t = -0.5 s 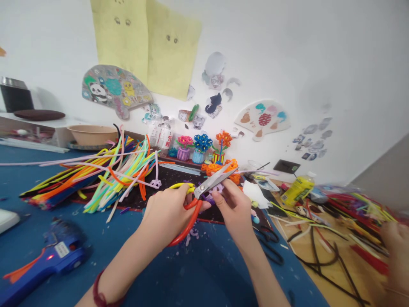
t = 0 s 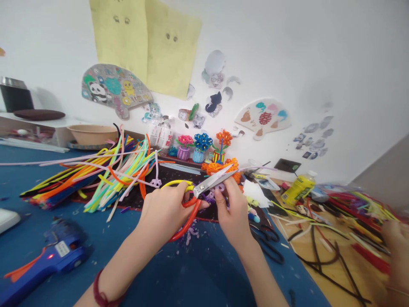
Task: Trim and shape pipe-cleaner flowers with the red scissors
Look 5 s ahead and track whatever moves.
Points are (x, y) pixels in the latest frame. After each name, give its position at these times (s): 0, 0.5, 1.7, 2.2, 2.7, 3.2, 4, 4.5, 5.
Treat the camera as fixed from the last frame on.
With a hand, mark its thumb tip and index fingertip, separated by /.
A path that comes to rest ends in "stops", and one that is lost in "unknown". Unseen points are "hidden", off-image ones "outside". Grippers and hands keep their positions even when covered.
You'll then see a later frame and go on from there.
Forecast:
red and yellow handled scissors: (196, 191) (193, 189) (199, 196) stops
left hand: (200, 197)/(184, 201) (199, 197)/(181, 200) (205, 206)/(188, 205) (205, 205)/(188, 206) (209, 205)/(188, 207) (206, 204)/(187, 208) (207, 204)/(192, 206) (205, 207)/(195, 207) (205, 206)/(191, 206)
right hand: (218, 189)/(211, 179) (220, 189)/(213, 179) (225, 186)/(218, 184) (224, 185)/(219, 185) (224, 186)/(219, 187) (221, 187)/(216, 190) (221, 187)/(217, 190) (219, 190)/(216, 193) (223, 188)/(218, 191)

